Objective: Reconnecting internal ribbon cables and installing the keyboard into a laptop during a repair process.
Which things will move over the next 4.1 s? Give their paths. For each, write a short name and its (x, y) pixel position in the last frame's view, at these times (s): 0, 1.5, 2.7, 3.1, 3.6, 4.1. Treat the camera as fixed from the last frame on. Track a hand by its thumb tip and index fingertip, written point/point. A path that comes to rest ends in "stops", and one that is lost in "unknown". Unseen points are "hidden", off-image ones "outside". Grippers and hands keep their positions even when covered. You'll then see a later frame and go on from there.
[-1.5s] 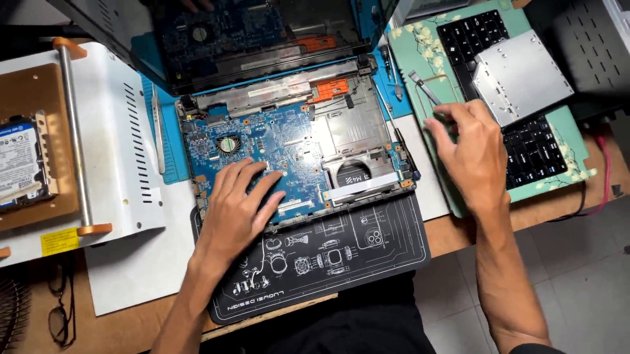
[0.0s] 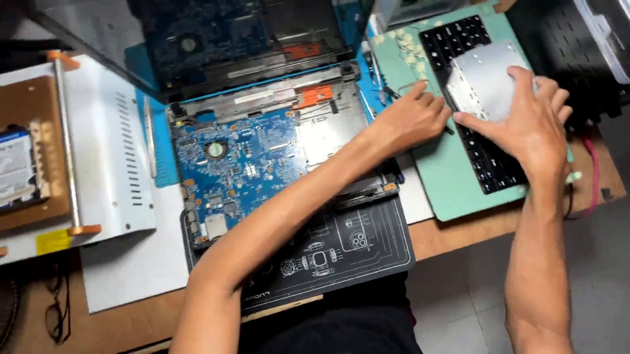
small metal-handled brush: (398, 96) outside outside outside hidden hidden
silver optical drive: (489, 84) (138, 160) (49, 170) (43, 165) stops
hard drive with blue and white label: (14, 169) (0, 167) outside outside outside outside
left hand: (440, 114)/(438, 112) (48, 166)/outside (17, 159)/outside outside (37, 151)/(13, 122) (49, 137)/(9, 108)
right hand: (455, 117)/(513, 71) (151, 229)/(146, 151) (33, 233)/(40, 162) (85, 204)/(90, 152) (122, 194)/(117, 164) (151, 189)/(144, 162)

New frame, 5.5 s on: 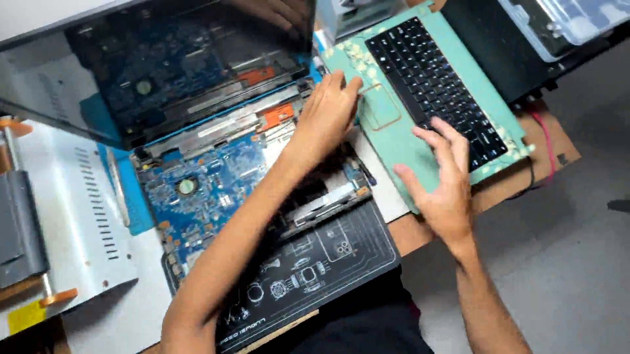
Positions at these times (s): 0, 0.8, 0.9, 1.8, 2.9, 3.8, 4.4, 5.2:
mint green floral palmrest cover: (418, 106) (416, 114) (416, 115) (467, 162) (272, 201) (263, 183) (259, 179) (256, 179)
black laptop keyboard: (435, 96) (432, 101) (432, 101) (478, 139) (257, 186) (246, 167) (243, 168) (235, 169)
open laptop with blue motherboard: (246, 182) (246, 182) (246, 182) (246, 182) (246, 182) (246, 182) (246, 182) (232, 179)
left hand: (353, 103)/(355, 92) (330, 67)/(341, 42) (328, 58)/(339, 46) (357, 114)/(340, 125) (169, 276)/(155, 303) (162, 249)/(158, 273) (181, 241)/(161, 257) (243, 228)/(204, 197)
right hand: (395, 167)/(414, 131) (480, 184)/(504, 166) (478, 183)/(506, 166) (574, 224)/(589, 181) (350, 154)/(350, 126) (333, 131)/(334, 109) (318, 136)/(325, 99) (180, 66)/outside

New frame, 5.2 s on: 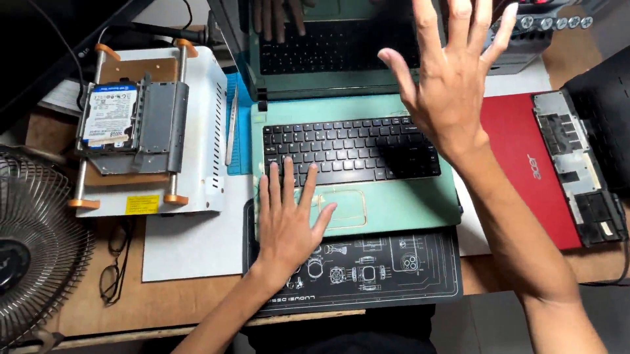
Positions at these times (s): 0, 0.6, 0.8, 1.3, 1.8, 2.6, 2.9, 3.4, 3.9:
mint green floral palmrest cover: (352, 167) (352, 166) (352, 166) (354, 168) (352, 166) (354, 166) (357, 163) (360, 155) (363, 146)
black laptop keyboard: (350, 150) (350, 150) (350, 150) (350, 150) (350, 150) (353, 150) (355, 146) (355, 136) (356, 128)
open laptop with blue motherboard: (350, 157) (349, 156) (350, 156) (352, 160) (351, 159) (353, 159) (355, 155) (356, 146) (359, 139)
left hand: (334, 206)/(314, 165) (332, 205)/(314, 164) (331, 205)/(314, 164) (322, 244)/(285, 184) (307, 241)/(273, 194) (300, 241)/(292, 206) (294, 224)/(294, 221) (293, 215)/(294, 210) (269, 198)/(267, 185)
right hand: (381, 43)/outside (381, 13)/outside (376, 9)/outside (384, 132)/(396, 89) (355, 232)/(349, 214) (360, 223)/(346, 219) (355, 226)/(354, 221) (367, 212)/(362, 215) (368, 192)/(364, 195)

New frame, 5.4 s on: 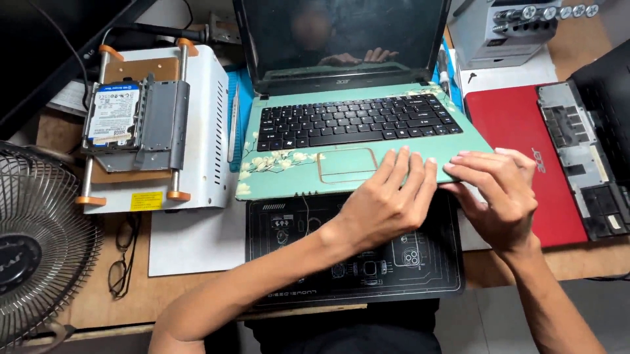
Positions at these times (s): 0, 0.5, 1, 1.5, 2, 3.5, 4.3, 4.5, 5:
mint green floral palmrest cover: (362, 140) (358, 143) (351, 162) (349, 164) (353, 165) (343, 164) stops
black laptop keyboard: (356, 122) (355, 125) (350, 144) stops
open laptop with blue motherboard: (358, 133) (356, 135) (350, 153) stops
left hand: (426, 181)/(431, 161) (424, 182)/(433, 166) (404, 206)/(416, 192) (414, 174)/(399, 129) (399, 131)/(389, 100) (293, 136)/(279, 114) (276, 159)/(259, 124) (278, 165)/(263, 131) (282, 165)/(265, 130)
right hand: (443, 181)/(449, 170) (472, 181)/(474, 175) (442, 222)/(446, 193) (414, 166)/(423, 132) (403, 117)/(408, 98) (312, 135)/(316, 105) (274, 158)/(269, 116) (277, 157)/(268, 117) (293, 150)/(297, 114)

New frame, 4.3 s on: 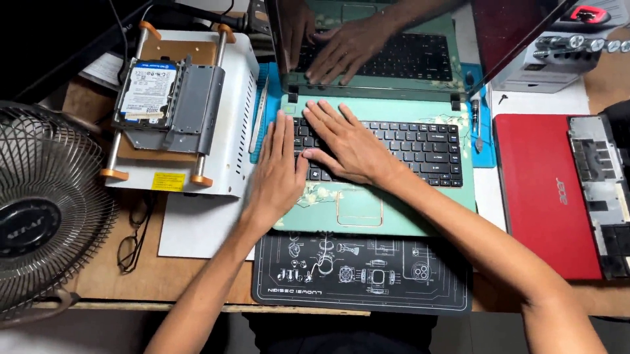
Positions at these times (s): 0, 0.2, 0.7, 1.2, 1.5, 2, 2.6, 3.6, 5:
black laptop keyboard: (374, 152) (374, 152) (374, 152) (374, 152) (374, 152) (377, 151) (378, 151) (449, 183) (563, 183)
left hand: (304, 156)/(292, 119) (306, 163)/(295, 126) (308, 162)/(296, 126) (326, 135)/(332, 111) (327, 126)/(328, 123) (330, 118)/(328, 115) (337, 106)/(329, 118) (411, 127)/(401, 114) (414, 159)/(418, 152)
right hand: (303, 154)/(302, 113) (305, 154)/(301, 113) (322, 149)/(329, 114) (348, 125)/(348, 120) (346, 118)/(349, 119) (339, 112)/(353, 123) (350, 120)/(356, 121) (435, 140)/(435, 128) (595, 144)/(596, 135)

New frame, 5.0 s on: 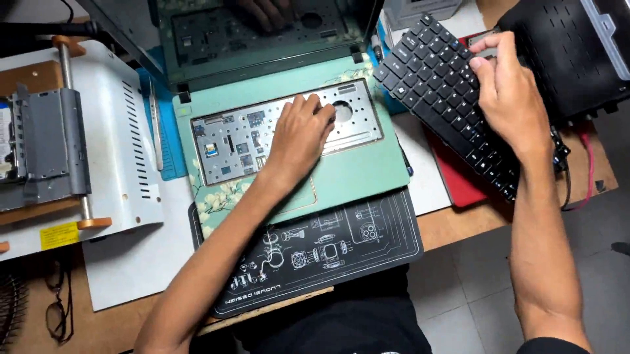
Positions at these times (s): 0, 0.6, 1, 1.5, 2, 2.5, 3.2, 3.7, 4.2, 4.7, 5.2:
black laptop keyboard: (468, 108) (351, 147) (298, 188) stops
left hand: (329, 126)/(330, 117) (216, 85)/(217, 89) (244, 127)/(239, 132) (260, 133)/(260, 132) (240, 140)/(239, 137) (246, 139)/(247, 138) (247, 139)/(247, 139) (247, 139)/(247, 139) (248, 139)/(248, 139) (246, 139)/(248, 137) (243, 114)/(245, 109)
right hand: (480, 62)/(479, 53) (327, 160)/(332, 142) (284, 221)/(276, 223) (294, 231)/(289, 223) (279, 230)/(271, 220) (272, 232)/(272, 222) (281, 228)/(280, 219) (279, 228)/(278, 222) (277, 232)/(279, 231) (281, 228)/(282, 230) (319, 98)/(314, 94)

